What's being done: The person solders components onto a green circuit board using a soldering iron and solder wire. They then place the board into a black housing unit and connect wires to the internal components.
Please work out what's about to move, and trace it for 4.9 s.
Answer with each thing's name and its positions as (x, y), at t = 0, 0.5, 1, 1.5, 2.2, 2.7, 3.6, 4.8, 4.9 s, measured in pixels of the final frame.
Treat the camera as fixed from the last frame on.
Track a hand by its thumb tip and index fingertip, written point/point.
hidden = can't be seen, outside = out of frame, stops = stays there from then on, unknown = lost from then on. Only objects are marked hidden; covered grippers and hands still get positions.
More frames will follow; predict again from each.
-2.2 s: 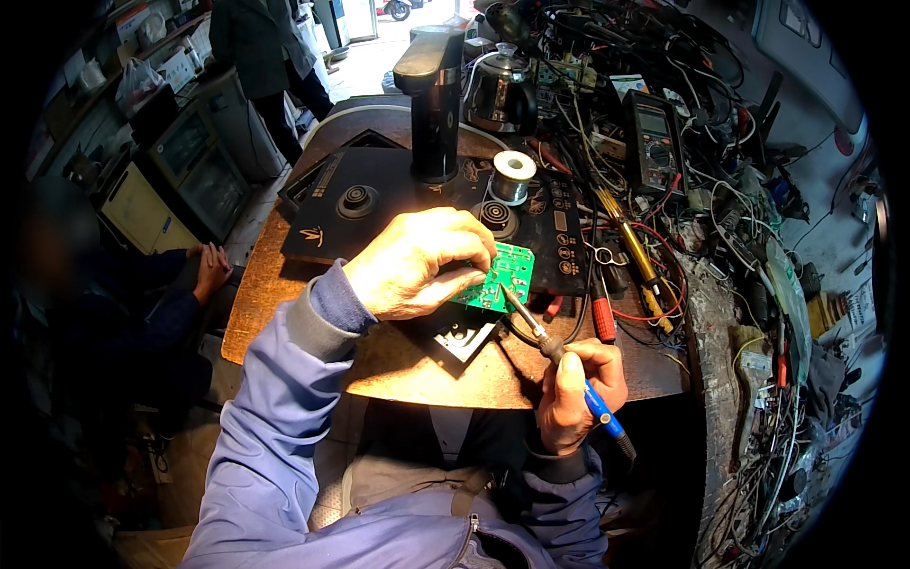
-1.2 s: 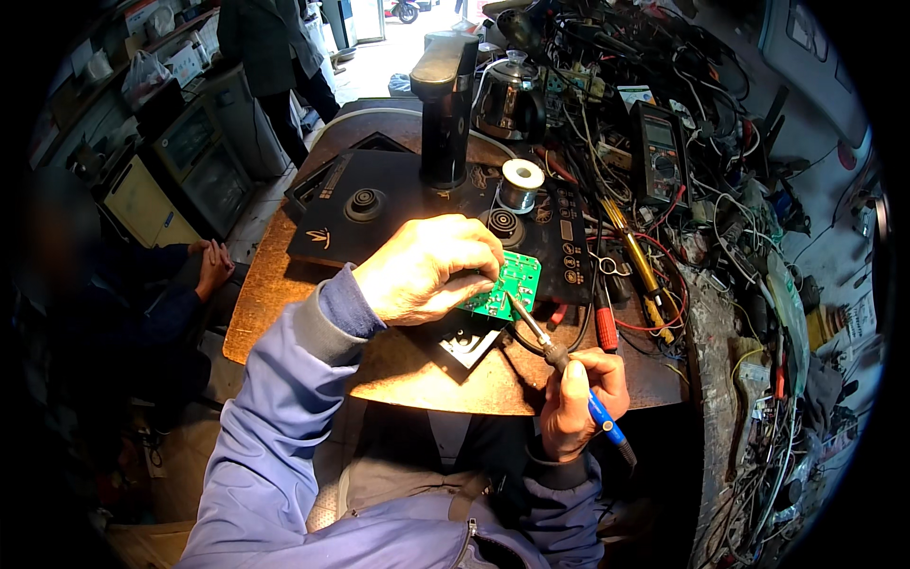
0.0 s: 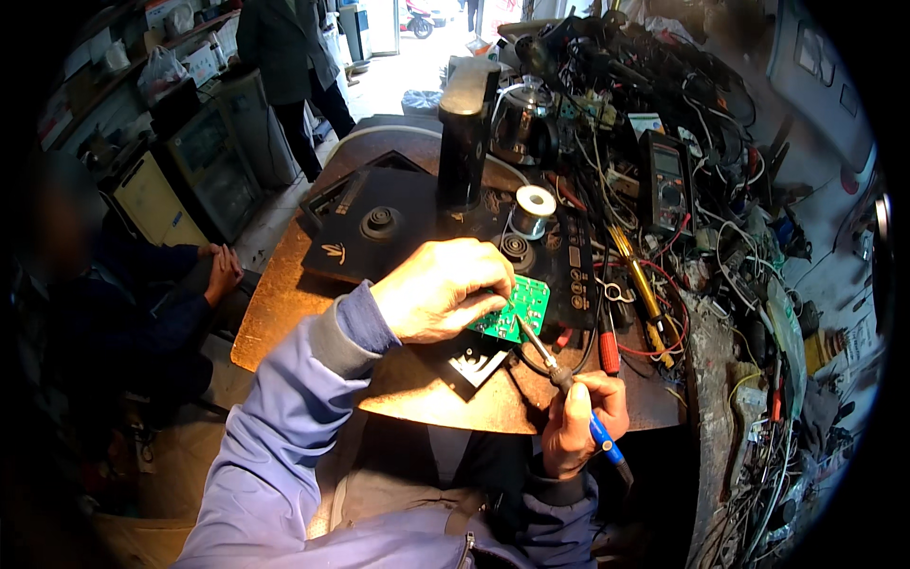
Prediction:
right hand: (575, 384)/(580, 382) (576, 385)/(579, 380) (597, 388)/(600, 375) (577, 386)/(579, 378) (573, 385)/(578, 378) (572, 386)/(575, 378) (570, 385)/(576, 378) (594, 388)/(594, 379) (589, 391)/(590, 382)

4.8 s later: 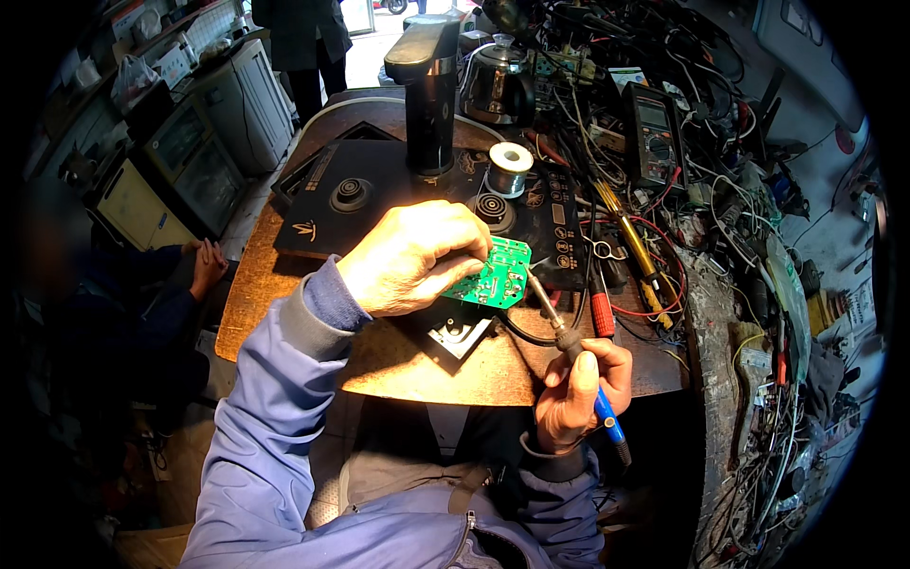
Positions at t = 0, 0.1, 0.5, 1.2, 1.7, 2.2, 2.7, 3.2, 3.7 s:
blue-handled soldering iron: (583, 366) (579, 370) (572, 374) (570, 374) (570, 375) (569, 374) (569, 374) (570, 374) (611, 307)
right hand: (588, 355)/(588, 344) (582, 358)/(583, 348) (571, 364)/(573, 356) (568, 364)/(570, 360) (568, 364)/(570, 360) (568, 364)/(570, 358) (569, 363)/(569, 360) (568, 361)/(571, 358) (619, 304)/(608, 287)

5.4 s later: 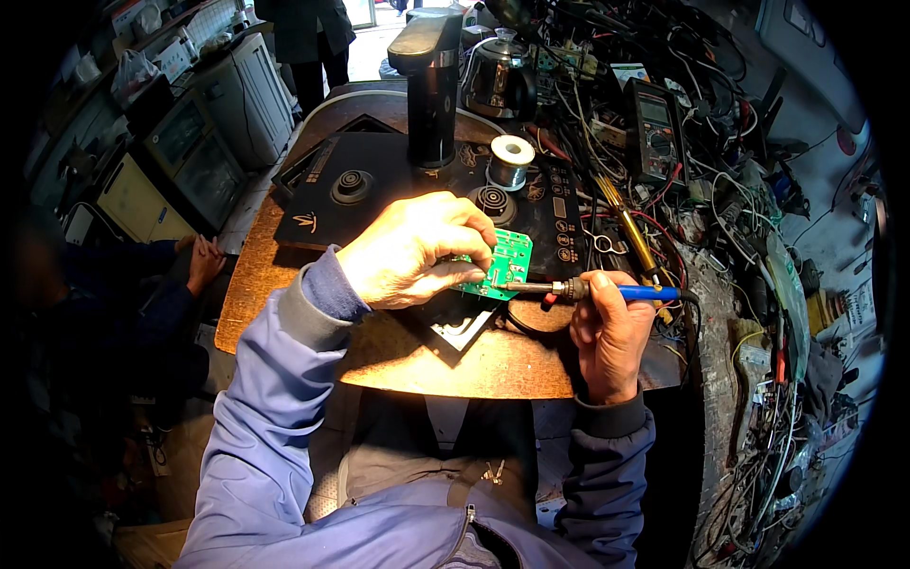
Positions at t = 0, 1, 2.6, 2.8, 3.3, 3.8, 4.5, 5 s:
blue-handled soldering iron: (590, 290) (630, 283) (606, 297) (605, 298) (599, 297) stops
right hand: (596, 275)/(584, 278) (666, 276)/(635, 270) (626, 277)/(609, 287) (626, 279)/(609, 287) (616, 277)/(601, 286) stops

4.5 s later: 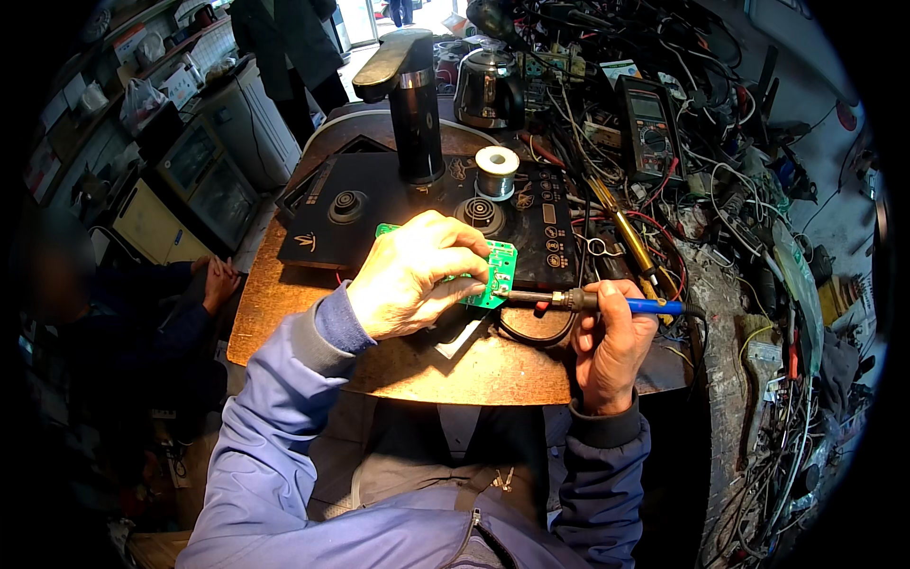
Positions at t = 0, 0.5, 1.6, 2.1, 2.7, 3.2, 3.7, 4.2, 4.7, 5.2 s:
blue-handled soldering iron: (590, 300) (590, 300) (591, 299) (591, 299) (591, 299) (592, 299) (592, 300) (592, 300) (591, 301) (608, 294)
right hand: (609, 280)/(595, 290) (610, 279)/(594, 289) (608, 279)/(594, 289) (608, 281)/(595, 291) (607, 280)/(594, 290) (606, 282)/(593, 291) (606, 282)/(593, 292) (607, 282)/(594, 292) (605, 282)/(593, 292) (631, 279)/(612, 284)

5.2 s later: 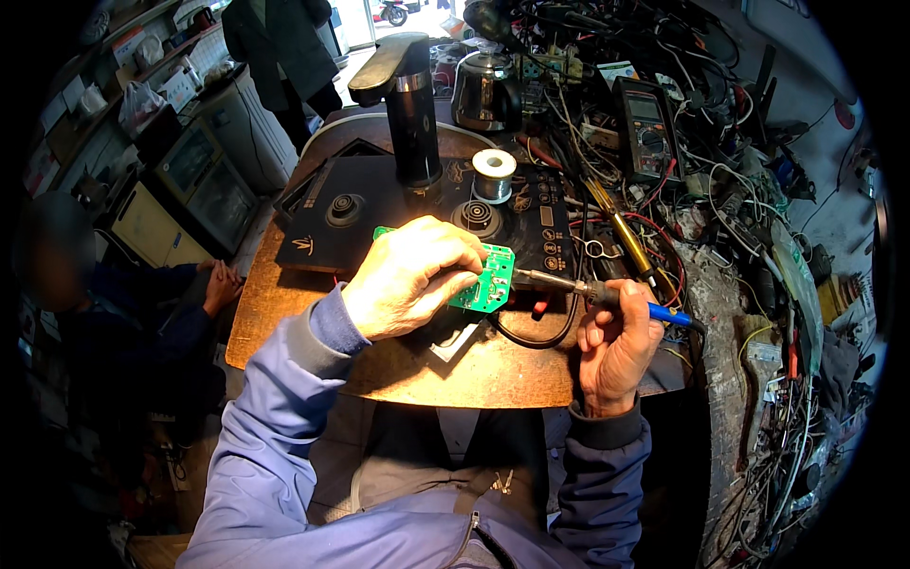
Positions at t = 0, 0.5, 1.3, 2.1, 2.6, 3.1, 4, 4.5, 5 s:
right hand: (629, 281)/(610, 286) (608, 282)/(594, 285) stops

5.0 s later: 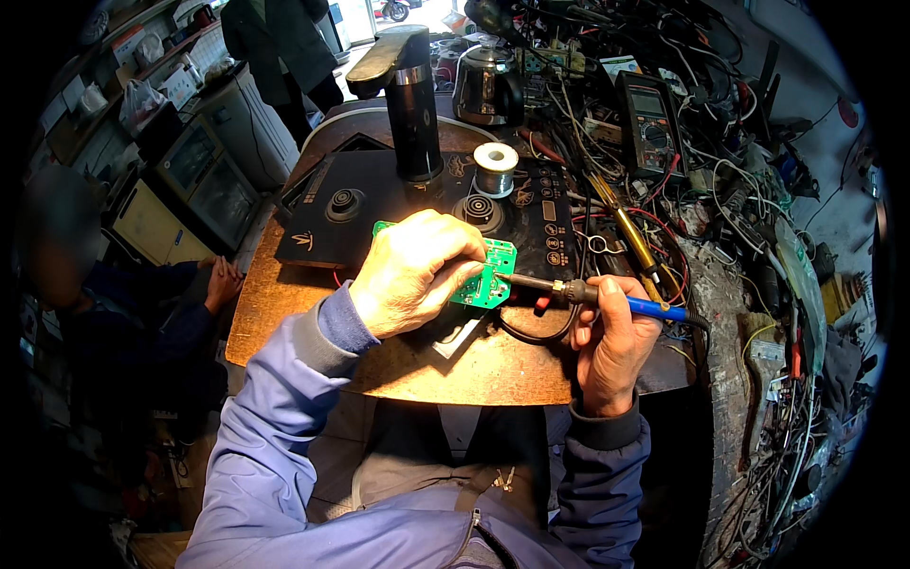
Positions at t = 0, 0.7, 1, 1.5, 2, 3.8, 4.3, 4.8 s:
blue-handled soldering iron: (591, 294) (590, 295) (622, 284) (619, 287) (622, 286) hidden hidden hidden
green circuit board: (470, 270) (471, 270) (471, 270) (447, 278) (447, 278) (447, 278) (447, 278) (428, 276)
right hand: (609, 278)/(595, 283) (609, 278)/(593, 280) (654, 278)/(629, 271) stops

